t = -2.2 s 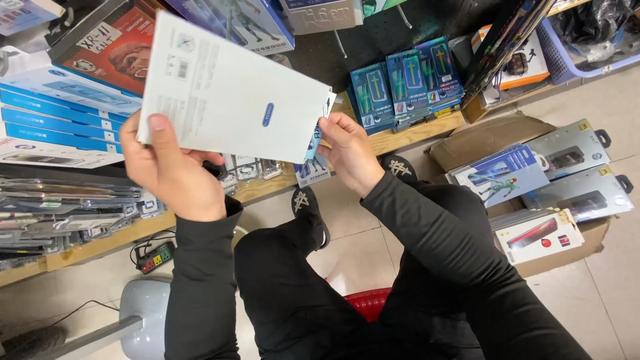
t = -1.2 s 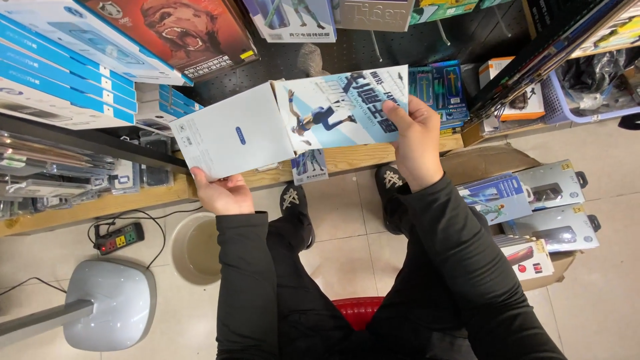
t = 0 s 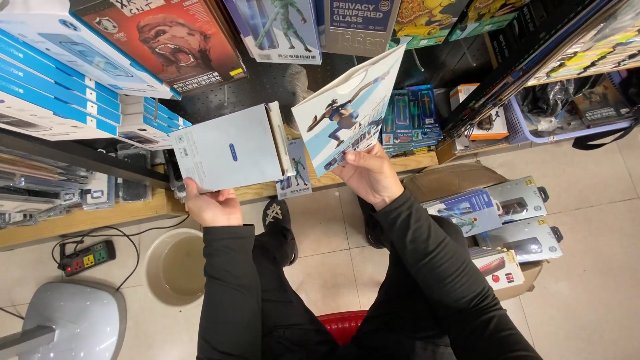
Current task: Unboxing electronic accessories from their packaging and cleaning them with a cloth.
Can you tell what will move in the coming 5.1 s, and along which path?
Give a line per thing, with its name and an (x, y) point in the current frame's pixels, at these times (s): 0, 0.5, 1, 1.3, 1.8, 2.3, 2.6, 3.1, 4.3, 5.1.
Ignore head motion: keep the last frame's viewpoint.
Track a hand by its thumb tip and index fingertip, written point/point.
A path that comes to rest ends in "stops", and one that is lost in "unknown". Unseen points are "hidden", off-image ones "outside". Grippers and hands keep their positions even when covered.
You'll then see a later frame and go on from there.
white outer retail box: (230, 149) (266, 158) (258, 145) (266, 124) (321, 162) (315, 211) (301, 211) (307, 232) (308, 176) (301, 179)
blue printed sleeve with runner picture: (348, 112) (362, 74) (395, 92) (421, 105) (406, 86) (340, 121) (315, 147) (301, 184) (326, 189) (325, 204)
left hand: (181, 173)/(199, 171) (220, 163)/(223, 161) (224, 170)/(223, 160) (238, 178)/(224, 150) (298, 235)/(306, 194) (287, 178)/(277, 170) (270, 172)/(275, 166) (291, 176)/(290, 179) (304, 191)/(304, 192) (311, 209)/(303, 203)
right hand: (343, 156)/(342, 124) (366, 130)/(363, 106) (350, 153)/(355, 131) (370, 140)/(369, 117) (365, 132)/(364, 110) (322, 170)/(315, 155) (315, 185)/(313, 169) (319, 170)/(323, 152) (340, 179)/(339, 189) (342, 202)/(343, 208)

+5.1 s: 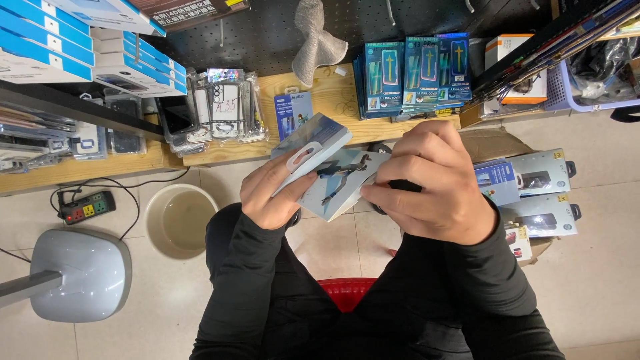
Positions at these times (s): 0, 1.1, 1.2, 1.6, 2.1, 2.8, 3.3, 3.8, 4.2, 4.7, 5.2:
white outer retail box: (312, 146) (331, 150) (316, 147) (303, 146) (336, 152) (332, 203) (330, 148) (328, 157) (326, 182) (325, 212) (325, 142)
blue printed sleeve with runner picture: (342, 180) (340, 165) (344, 173) (342, 180) (348, 167) (331, 163) (339, 175) (343, 172) (342, 179) (343, 175) (337, 151)
white and teal cleaning wipe packet: hidden hidden hidden hidden hidden hidden hidden hidden (371, 155) (379, 128) (379, 106)
glass screen protector with printed backing: hidden (392, 162) (392, 191) (390, 202) hidden hidden hidden hidden hidden hidden (394, 92)
left hand: (322, 181)/(313, 174) (335, 179)/(323, 167) (325, 178)/(315, 170) (316, 177)/(311, 175) (339, 181)/(327, 165) (329, 169)/(321, 156) (333, 183)/(324, 170) (336, 183)/(326, 169) (336, 184)/(326, 169) (336, 173)/(328, 168) (332, 161)/(321, 158)
right hand: (367, 185)/(367, 192) (405, 149)/(406, 155) (418, 201)/(412, 191) (417, 198)/(412, 200) (387, 156)/(394, 139) (359, 150)/(352, 135) (372, 162)/(368, 155) (379, 163)/(374, 166) (385, 143)/(386, 146) (402, 109)/(398, 108) (390, 111)/(428, 64)

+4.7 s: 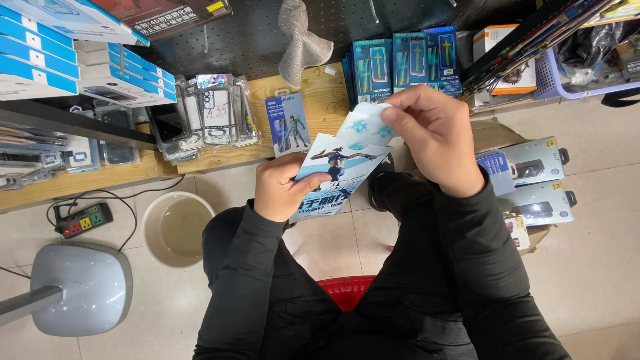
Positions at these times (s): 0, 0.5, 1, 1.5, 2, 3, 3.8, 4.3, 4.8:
white outer retail box: (318, 213) (314, 144) (324, 143) (332, 148) (298, 142) (293, 139) (325, 212) (326, 213) (323, 255)
blue printed sleeve with runner picture: (335, 175) (327, 152) (345, 149) (354, 152) (343, 151) (310, 151) (309, 157) (314, 156) (336, 188)
white and teal cleaning wipe packet: (366, 127) (363, 105) (375, 112) (391, 118) (386, 135) (341, 116) (302, 75) (314, 80) (366, 118)
glass screen protector with printed backing: hidden (378, 90) (390, 93) (421, 92) (461, 117) (478, 136) (360, 148) (372, 137) (470, 53)
left hand: (327, 173)/(319, 169) (323, 162)/(311, 160) (330, 165)/(325, 160) (338, 169)/(333, 165) (320, 167)/(320, 165) (309, 153)/(300, 159) (306, 145)/(301, 148) (311, 149)/(306, 151) (333, 182)/(317, 190)
right hand: (388, 107)/(384, 106) (374, 110)/(410, 61) (368, 122)/(402, 64) (406, 105)/(440, 56) (501, 151)/(530, 67) (573, 77)/(520, 27) (394, 111)/(356, 75) (408, 82)/(360, 61) outside

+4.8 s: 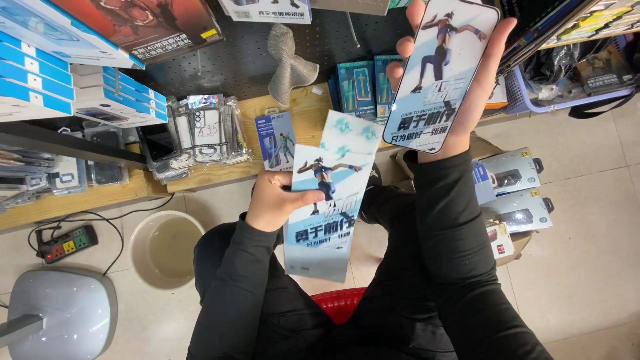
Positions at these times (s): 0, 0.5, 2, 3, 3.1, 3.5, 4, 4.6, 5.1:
white outer retail box: (316, 266) (314, 272) (315, 274) (318, 277) (318, 277) (313, 264) (305, 255) (310, 257) (313, 254)
blue printed sleeve with runner picture: (326, 200) (330, 215) (336, 220) (333, 211) (332, 208) (322, 199) stops
white and teal cleaning wipe packet: (352, 134) (369, 162) (377, 182) (357, 146) (349, 139) (333, 147) (337, 147) (340, 125) (339, 130)
glass screen protector with printed backing: (440, 75) (440, 77) (434, 113) (366, 104) (353, 106) (335, 127) (342, 128) (345, 98) hidden
left hand: (324, 194)/(309, 202) (330, 211)/(325, 203) (337, 221)/(336, 206) (331, 204)/(319, 209) (327, 197)/(310, 207) (322, 185)/(295, 203) (326, 191)/(313, 198) (325, 189)/(319, 190) (328, 180)/(306, 202)
right hand: (510, 31)/outside (507, 32)/(419, 11) (511, 70)/(437, 24) (401, 86)/(369, 63) (383, 95)/(348, 78) (335, 143)/(328, 110) (334, 146)/(329, 107) (332, 135)/(344, 78) (338, 129)/(339, 114)

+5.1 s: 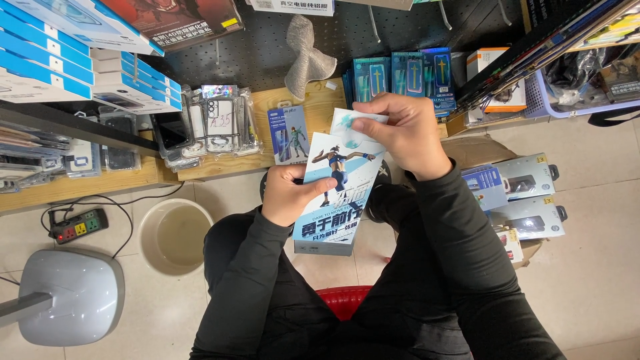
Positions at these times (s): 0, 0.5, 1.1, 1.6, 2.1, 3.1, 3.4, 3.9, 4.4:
white outer retail box: (323, 248) (330, 242) (325, 237) (327, 237) (336, 187) (335, 191) (333, 196) (334, 198) (336, 201)
blue printed sleeve with runner picture: (337, 190) (332, 185) (329, 181) (333, 170) (391, 88) (398, 96) (399, 100) (424, 92) (400, 116)
left hand: (342, 175)/(319, 196) (329, 170)/(316, 188) (321, 167)/(310, 180) (321, 163)/(314, 172) (325, 171)/(325, 162) (309, 161)/(321, 155) (308, 172)/(322, 158) (304, 171)/(322, 157) (313, 174)/(329, 160)
right hand: (355, 124)/(356, 108) (343, 134)/(337, 126) (343, 144)/(341, 131) (350, 134)/(343, 106) (456, 58)/(464, 40) (467, 76)/(478, 58) (461, 70)/(479, 53) (489, 67)/(501, 49) (459, 81)/(474, 67)

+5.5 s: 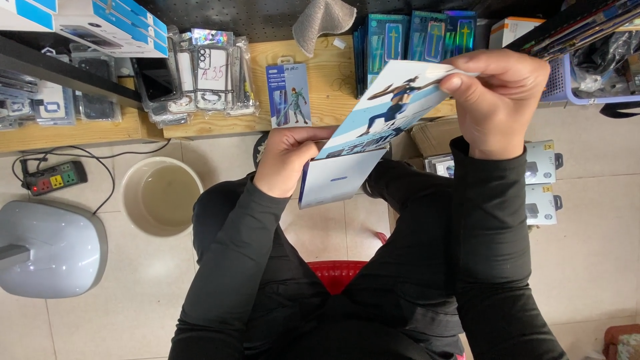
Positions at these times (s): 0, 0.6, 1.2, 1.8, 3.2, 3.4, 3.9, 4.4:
white outer retail box: (338, 178) (322, 159) (315, 148) (325, 153) (317, 164) (318, 168) stops
blue printed sleeve with runner picture: (385, 112) (315, 130) hidden hidden hidden hidden hidden hidden
left hand: (318, 146)/(339, 129) (287, 134)/(303, 112) (289, 131)/(297, 109) (275, 126)/(285, 93) (291, 126)/(288, 114) (292, 133)/(290, 127) (303, 146)/(299, 143) (303, 142)/(298, 141)
right hand: (444, 81)/(459, 62) (341, 132)/(332, 126) (333, 126)/(325, 125) (358, 109)/(371, 98) (349, 121)/(357, 106) (350, 126)/(353, 115) (354, 143)/(350, 133) (332, 135)/(342, 131)

